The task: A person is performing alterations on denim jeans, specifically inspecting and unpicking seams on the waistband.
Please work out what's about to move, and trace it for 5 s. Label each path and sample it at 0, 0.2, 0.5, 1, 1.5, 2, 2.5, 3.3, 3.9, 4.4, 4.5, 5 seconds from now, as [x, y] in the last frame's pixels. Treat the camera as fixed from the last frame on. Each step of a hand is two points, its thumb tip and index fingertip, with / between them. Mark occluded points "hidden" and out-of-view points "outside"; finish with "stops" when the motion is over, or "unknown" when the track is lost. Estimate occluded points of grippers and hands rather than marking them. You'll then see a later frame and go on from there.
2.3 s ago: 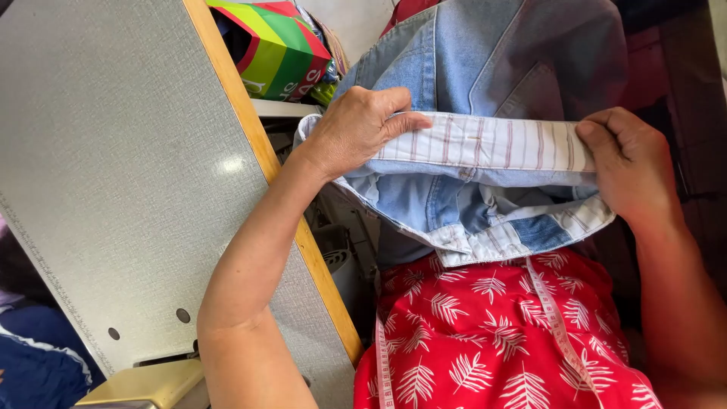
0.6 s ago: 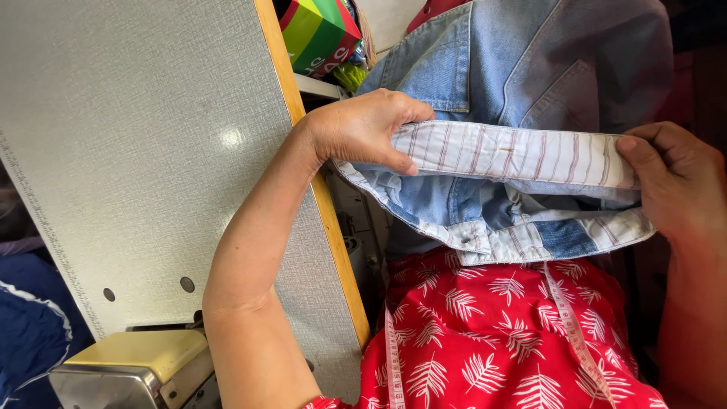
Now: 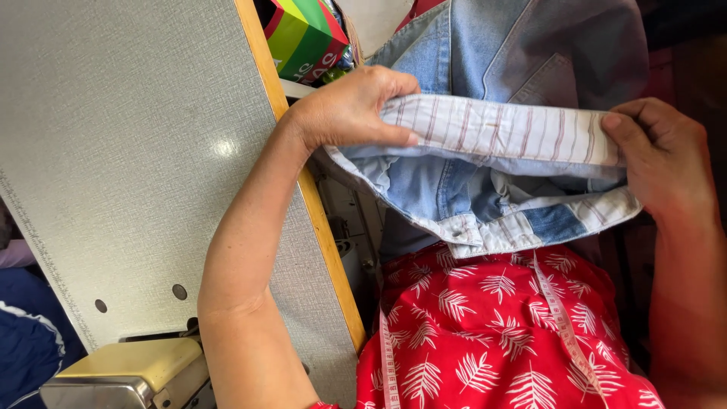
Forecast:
light blue denim jeans: [500, 119] [501, 115] [500, 116] [497, 122] [503, 123] [501, 125] [501, 132] [498, 157] [478, 144] stops
left hand: [410, 142]/[406, 125] [422, 107]/[411, 101] [423, 103]/[408, 102] [426, 109]/[406, 113] [420, 113]/[392, 117] [404, 90]/[388, 105] [402, 89]/[376, 105] [335, 21]/[337, 62] [277, 33]/[311, 10] [273, 48]/[312, 18] [273, 50]/[312, 17] [288, 58]/[284, 87]
right hand: [611, 118]/[605, 125] [605, 103]/[598, 108] [604, 104]/[597, 107] [611, 117]/[607, 122] [613, 142]/[610, 136] [631, 200]/[617, 170] [634, 194]/[631, 184] [476, 306]/[464, 292] [462, 311]/[436, 292] [470, 320]/[443, 300] stops

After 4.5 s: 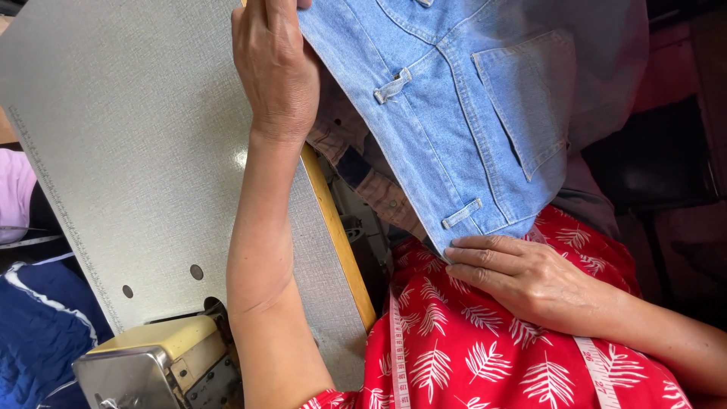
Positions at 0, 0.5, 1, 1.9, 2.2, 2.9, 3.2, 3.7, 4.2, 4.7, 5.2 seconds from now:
light blue denim jeans: [471, 105] [472, 108] [474, 106] [465, 118] [465, 120] outside [433, 35] [469, 57] [465, 58] [461, 59] [462, 49]
left hand: [275, 32]/outside [288, 37]/[284, 62] [399, 101]/[385, 85] [452, 170]/[433, 170] [421, 140]/[430, 92] unknown
right hand: [476, 289]/[450, 268] [471, 290]/[451, 272] [464, 284]/[443, 266] [522, 54]/[475, 0] [464, 38]/[453, 15] unknown

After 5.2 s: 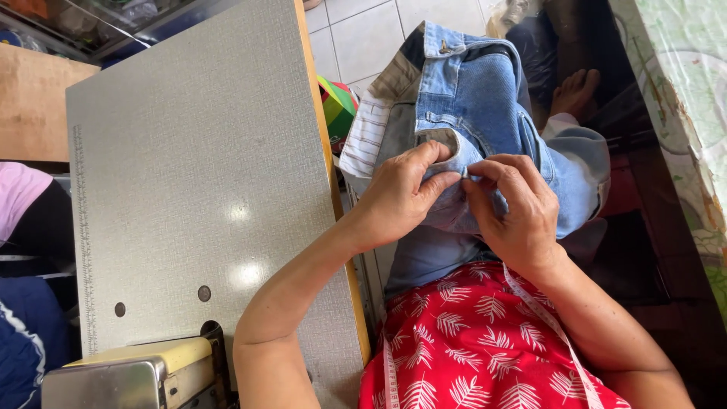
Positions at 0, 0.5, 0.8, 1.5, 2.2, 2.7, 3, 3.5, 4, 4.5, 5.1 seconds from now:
light blue denim jeans: [477, 131] [493, 123] [507, 136] [518, 151] [502, 144] [509, 144] [503, 136] [492, 134] [498, 128] stops
small metal razor blade: outside outside outside outside outside outside outside [512, 167] [499, 177] stops
left hand: [454, 173]/[454, 163] [489, 176]/[484, 163] [501, 180]/[498, 171] [486, 176]/[481, 172] [479, 165]/[472, 163] [479, 162]/[473, 161] [481, 161]/[473, 160] [478, 176]/[467, 174] [488, 183]/[473, 187] stops
right hand: [470, 174]/[471, 165] [490, 177]/[480, 185] [532, 190]/[538, 188] outside outside outside outside [522, 177]/[527, 168] [510, 185]/[508, 176] [510, 185]/[506, 179] [511, 183]/[503, 181]

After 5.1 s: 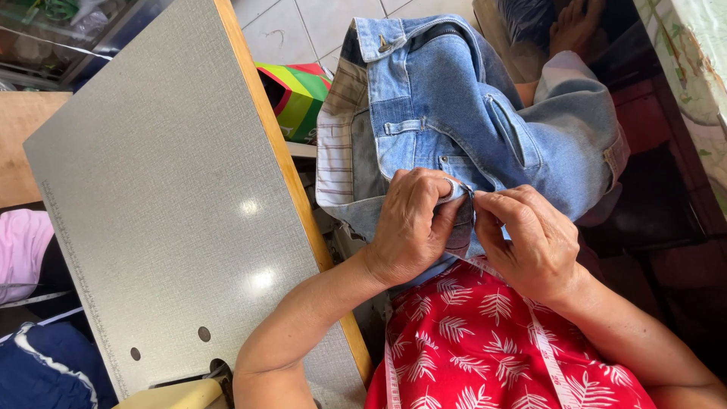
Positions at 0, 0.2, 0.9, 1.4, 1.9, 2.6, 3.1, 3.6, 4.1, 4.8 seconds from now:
small metal razor blade: [469, 191] [467, 189] [484, 167] hidden hidden hidden [472, 190] [469, 188] [465, 187] [462, 186]
left hand: [462, 196]/[448, 203] [462, 196]/[448, 202] [441, 197]/[430, 184] [440, 191]/[437, 176] [450, 187]/[445, 180] [450, 191]/[439, 185] [455, 194]/[443, 188] [455, 195]/[446, 188] [453, 193]/[445, 188] [454, 191]/[441, 184]
right hand: [487, 196]/[476, 198] [484, 195]/[473, 197] [491, 187]/[476, 186] [459, 189]/[456, 183] [460, 181]/[461, 184] [491, 181]/[476, 182] [484, 200]/[494, 190] [481, 196]/[480, 195] [480, 194]/[477, 193] [474, 197]/[466, 195]

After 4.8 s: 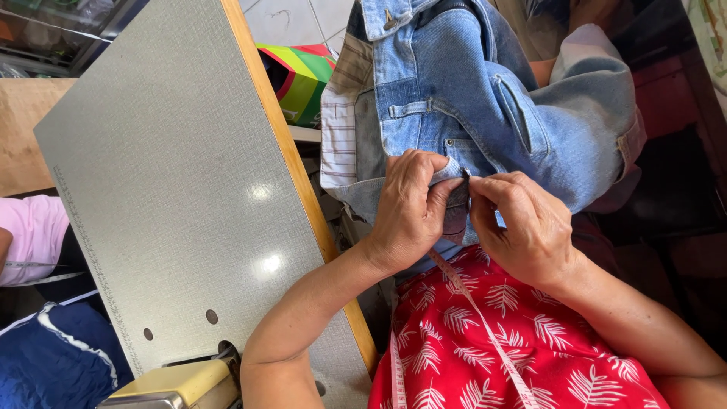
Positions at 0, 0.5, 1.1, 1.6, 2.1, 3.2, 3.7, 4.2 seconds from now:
light blue denim jeans: [466, 108] [463, 112] [465, 116] [468, 117] [461, 119] [454, 123] stops
left hand: [459, 179]/[445, 172] [440, 201]/[430, 188] [439, 201]/[434, 191] [447, 190]/[441, 186] [452, 194]/[441, 180] [462, 189]/[454, 177] stops
right hand: [480, 185]/[471, 184] [467, 201]/[461, 183] [458, 193]/[451, 188] [462, 183]/[464, 176] [489, 190]/[492, 190] [486, 187]/[484, 185] [479, 190]/[469, 188] [477, 187]/[469, 190]

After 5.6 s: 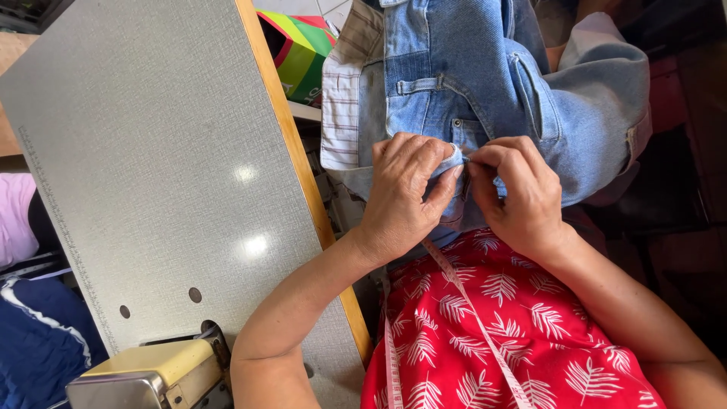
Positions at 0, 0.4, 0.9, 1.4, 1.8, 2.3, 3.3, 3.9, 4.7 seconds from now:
light blue denim jeans: [475, 93] [478, 95] [482, 98] [485, 103] [486, 107] [487, 99] [511, 65] [518, 63] [524, 58]
small metal razor blade: hidden hidden hidden [461, 185] [466, 171] [473, 155] [552, 106] [530, 124] [533, 120]
left hand: [459, 169]/[452, 162] [455, 187]/[450, 180] [425, 188]/[423, 174] [428, 199]/[423, 196] [447, 195]/[440, 183] [464, 178]/[458, 169] [512, 127]/[505, 120] [511, 129]/[509, 126] [521, 123]/[520, 125]
right hand: [475, 161]/[474, 156] [486, 180]/[476, 175] [451, 199]/[456, 188] [458, 210]/[464, 203] [462, 195]/[468, 190] [480, 166]/[484, 168] [568, 112]/[572, 109] [547, 126]/[544, 126] [543, 126]/[535, 121]

